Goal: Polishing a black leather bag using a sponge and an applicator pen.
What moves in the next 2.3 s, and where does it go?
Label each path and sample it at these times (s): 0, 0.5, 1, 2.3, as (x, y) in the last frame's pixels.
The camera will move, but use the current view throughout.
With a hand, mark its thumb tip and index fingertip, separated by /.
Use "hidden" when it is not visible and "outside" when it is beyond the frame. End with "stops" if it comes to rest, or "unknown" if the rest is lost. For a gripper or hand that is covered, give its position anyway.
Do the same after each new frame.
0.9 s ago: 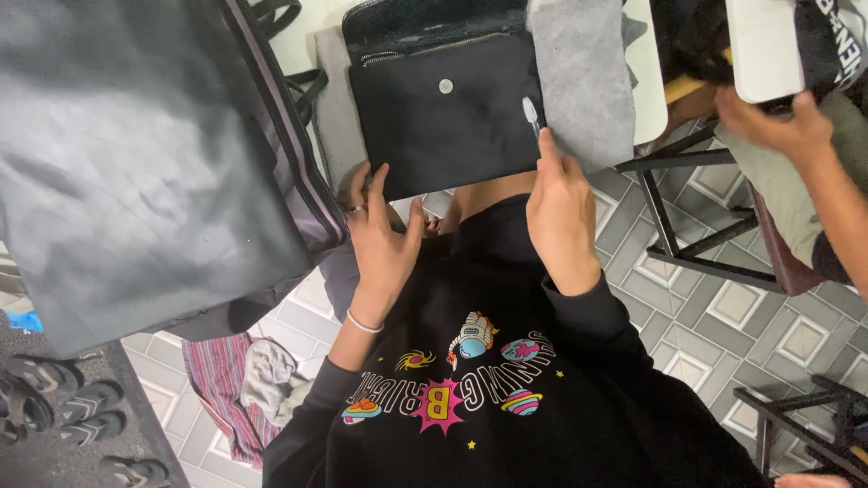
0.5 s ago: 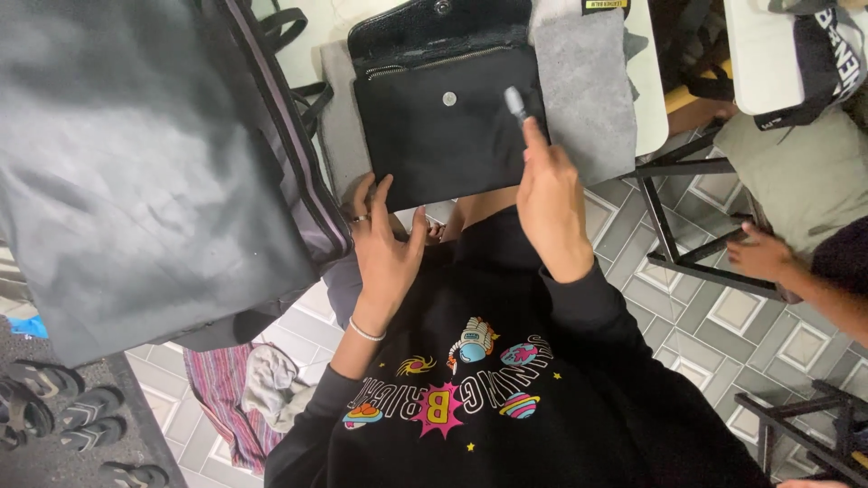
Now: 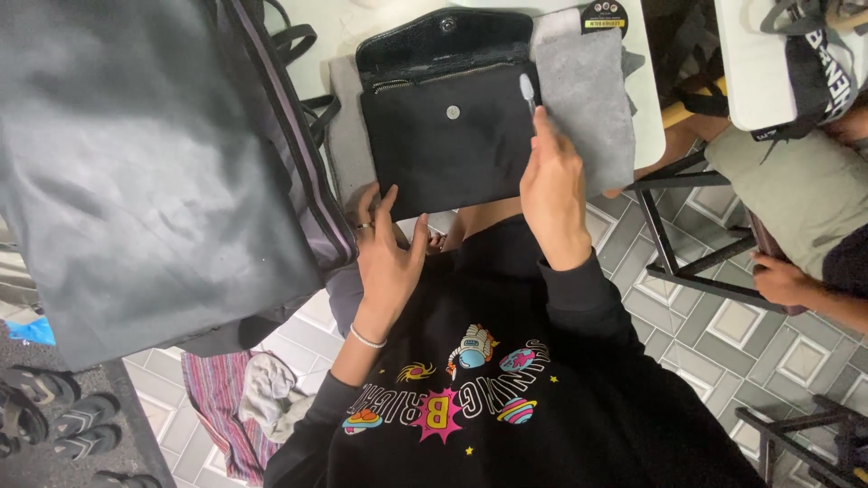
toothbrush-like applicator with white head: (529, 96) (524, 94) (518, 97) (473, 105)
right hand: (534, 145)/(530, 112) (529, 144)/(524, 109) (524, 140)/(522, 110) (490, 150)/(476, 119)

